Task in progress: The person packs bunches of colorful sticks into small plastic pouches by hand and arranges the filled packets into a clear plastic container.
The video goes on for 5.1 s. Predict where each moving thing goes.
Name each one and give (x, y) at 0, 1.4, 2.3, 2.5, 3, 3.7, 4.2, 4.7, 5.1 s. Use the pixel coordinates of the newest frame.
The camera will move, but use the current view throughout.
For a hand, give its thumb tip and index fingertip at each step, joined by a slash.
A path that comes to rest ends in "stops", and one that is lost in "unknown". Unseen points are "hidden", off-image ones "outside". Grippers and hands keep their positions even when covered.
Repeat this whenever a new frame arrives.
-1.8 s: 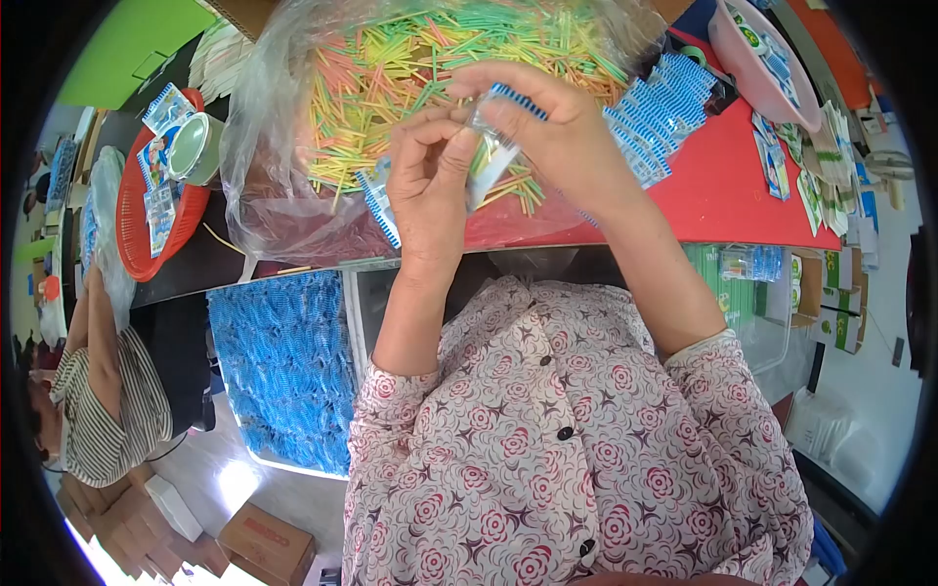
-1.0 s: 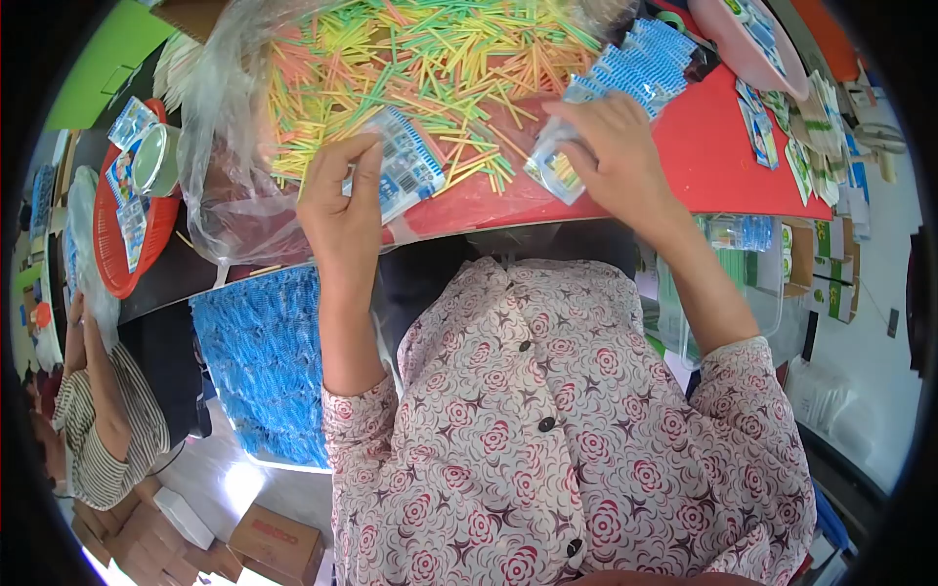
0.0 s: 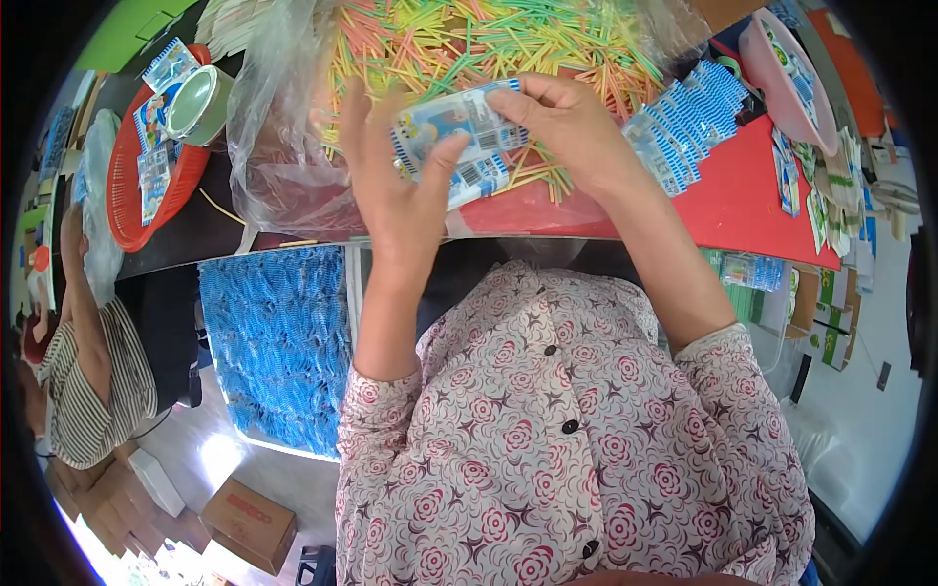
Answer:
blue and white plastic pouch: (457, 126) (437, 119) (406, 113) (387, 103) (368, 112) (395, 69) (475, 118) (517, 129) (531, 123)
bunch of colorful sticks: hidden hidden outside outside (498, 4) (473, 40) (597, 16) (618, 40) (632, 63)
left hand: (447, 126)/(429, 99) (411, 136)/(406, 135) (380, 125)/(384, 122) (369, 122)/(374, 119) (361, 109)/(375, 91) (382, 73)/(391, 57) (448, 123)/(440, 117) (492, 128)/(485, 123) (504, 118)/(497, 117)
right hand: (490, 105)/(484, 112) (514, 37)/(491, 16) (504, 18)/(505, 14) outside outside (452, 38)/(440, 29) outside (643, 9)/(578, 19) (656, 60)/(592, 58)

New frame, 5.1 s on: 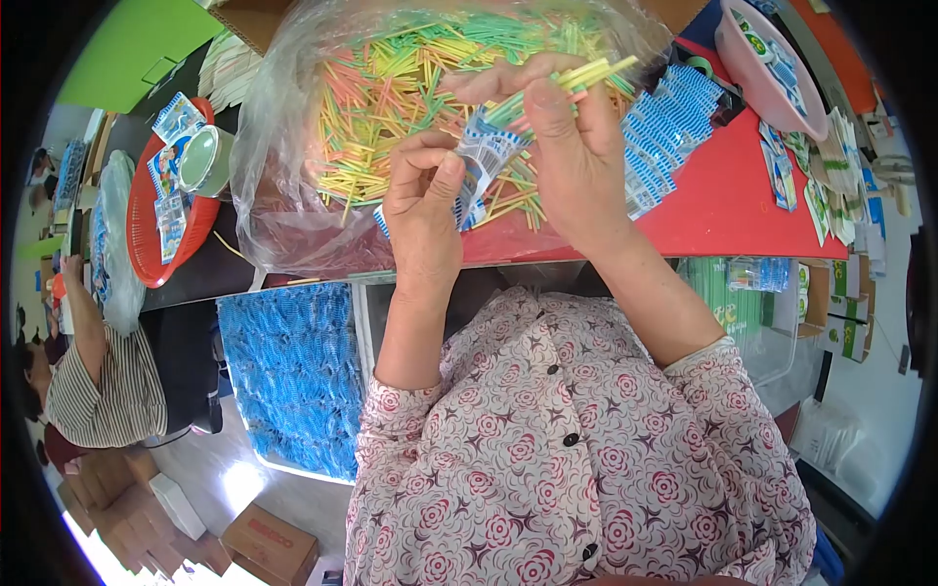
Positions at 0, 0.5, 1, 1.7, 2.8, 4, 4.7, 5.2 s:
blue and white plastic pouch: (481, 163) (477, 148) (486, 153) (577, 165) hidden (576, 208) stops
blue and white plastic pouch: (469, 214) (469, 214) (469, 214) (469, 214) (433, 193) (438, 184) (418, 171) (415, 172)
bunch of colorful sticks: (542, 95) (497, 126) hidden hidden hidden hidden hidden hidden
left hand: (459, 161)/(454, 161) (455, 152)/(447, 154) (460, 152)/(449, 152) (528, 163)/(509, 124) (408, 188)/(399, 179) (416, 186)/(409, 165) (400, 191)/(396, 192) unknown
right hand: (558, 88)/(509, 98) (511, 79)/(484, 57) (523, 96)/(492, 68) (567, 153)/(563, 101) (479, 166)/(473, 146) (457, 164)/(461, 180) (524, 97)/(487, 86) (506, 95)/(476, 86)

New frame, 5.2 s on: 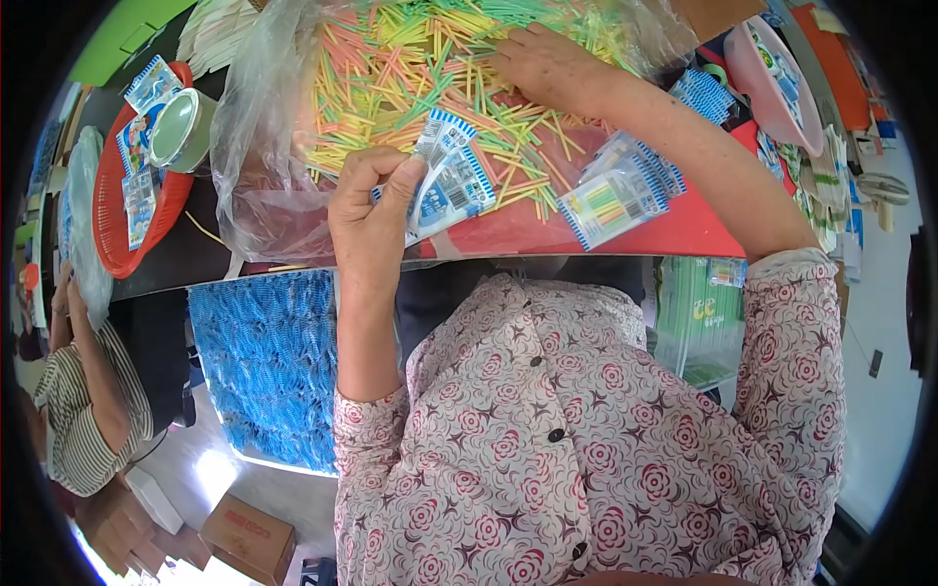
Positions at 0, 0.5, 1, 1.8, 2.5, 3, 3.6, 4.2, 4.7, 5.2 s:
blue and white plastic pouch: (428, 153) (424, 154) (418, 145) (425, 154) (490, 164) (486, 167) (494, 161) (587, 206) (626, 206) (655, 203)
bunch of colorful sticks: hidden (495, 46) (504, 33) (537, 12) (595, 90) (561, 102) hidden hidden hidden hidden
right hand: (523, 77)/(492, 64) (514, 60)/(509, 54) (497, 41)/(489, 50) outside/(505, 6) (579, 71)/(533, 57) (550, 105)/(507, 100) (530, 99)/(483, 70) (581, 178)/(567, 124) (629, 190)/(623, 151) (703, 172)/(710, 151)

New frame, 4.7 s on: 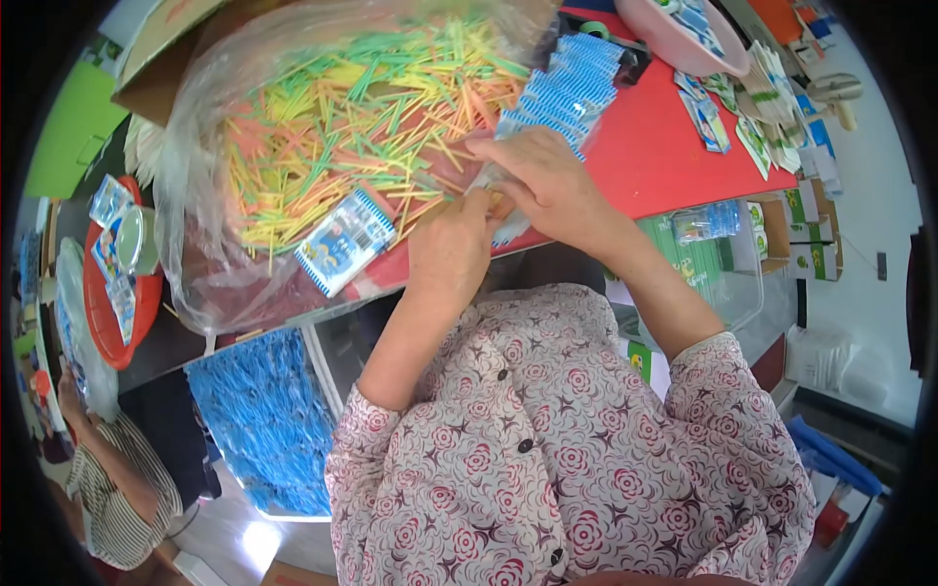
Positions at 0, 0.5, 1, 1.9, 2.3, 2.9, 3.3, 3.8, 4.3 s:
blue and white plastic pouch: (498, 198) (528, 186) (527, 185) hidden hidden hidden hidden hidden hidden
stack of filled blue packets: (522, 154) (543, 162) (537, 160) (550, 171) (562, 176) (667, 230) (723, 259) (707, 237) (697, 222)
left hand: (497, 220)/(484, 211) (508, 200)/(490, 148) (518, 200)/(497, 94) (542, 205)/(530, 136) (540, 214)/(535, 139) (653, 250)/(665, 186) (699, 268)/(713, 224) (688, 249)/(707, 221) (668, 258)/(671, 248)
right hand: (508, 180)/(482, 146) (595, 132)/(599, 109) (577, 132)/(573, 126) (559, 204)/(570, 153) (565, 211)/(579, 145) (664, 260)/(679, 213) (715, 270)/(715, 254) (700, 237)/(702, 233) (686, 222)/(703, 233)

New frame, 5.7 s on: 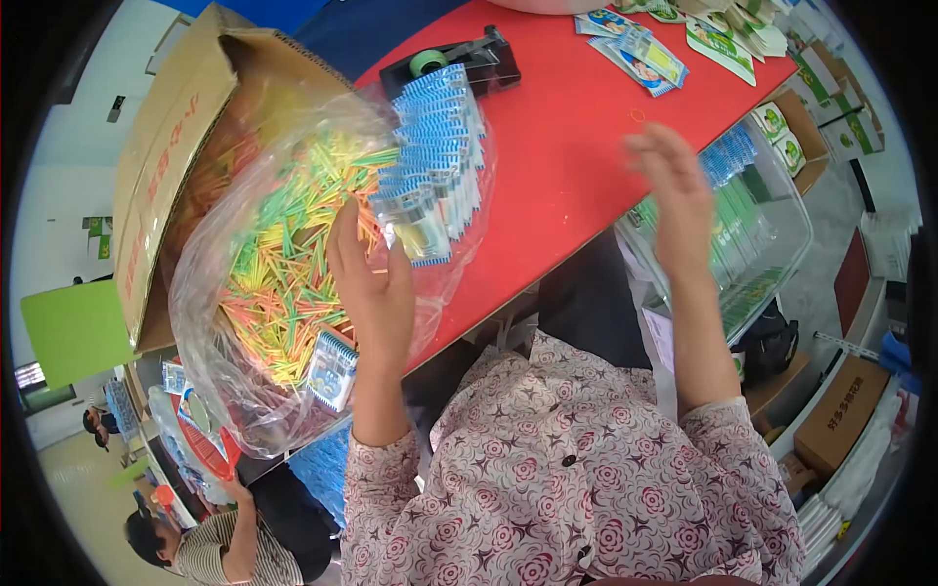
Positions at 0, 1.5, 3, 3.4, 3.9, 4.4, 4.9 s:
stack of filled blue packets: (425, 205) (438, 214) (684, 195) (688, 188) (691, 190) (681, 189) (697, 188)
left hand: (409, 242)/(372, 200) (448, 268)/(396, 205) (647, 294)/(663, 274) (646, 295)/(663, 274) (645, 293)/(663, 274) (644, 293)/(662, 274) (646, 295)/(659, 262)
right hand: (647, 160)/(656, 125) (437, 259)/(434, 173) (667, 204)/(677, 202) (667, 198)/(689, 195) (665, 206)/(705, 199) (656, 203)/(683, 195) (691, 196)/(718, 196)

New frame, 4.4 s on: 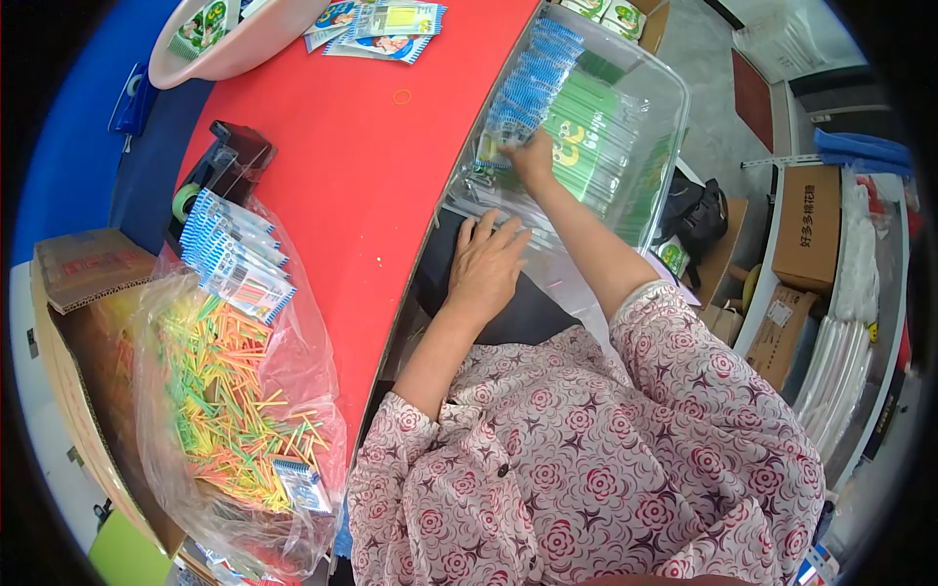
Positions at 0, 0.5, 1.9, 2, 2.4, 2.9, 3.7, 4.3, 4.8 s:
stack of filled blue packets: (236, 258) (236, 258) (261, 276) (257, 277) (460, 164) (507, 158) (543, 171) (509, 162) (501, 149)
left hand: (518, 262)/(526, 233) (486, 304)/(478, 263) (272, 316)/(213, 288) (283, 316)/(221, 282) (381, 299)/(295, 252) (509, 253)/(517, 231) (495, 199)/(492, 200) (236, 309)/(213, 294) (523, 234)/(527, 209)
right hand: (497, 152)/(522, 126) (524, 127)/(555, 109) (276, 317)/(248, 261) (286, 313)/(259, 257) (434, 231)/(422, 184) (495, 176)/(493, 166) (540, 179)/(531, 164) (497, 176)/(497, 166) (490, 165)/(501, 150)

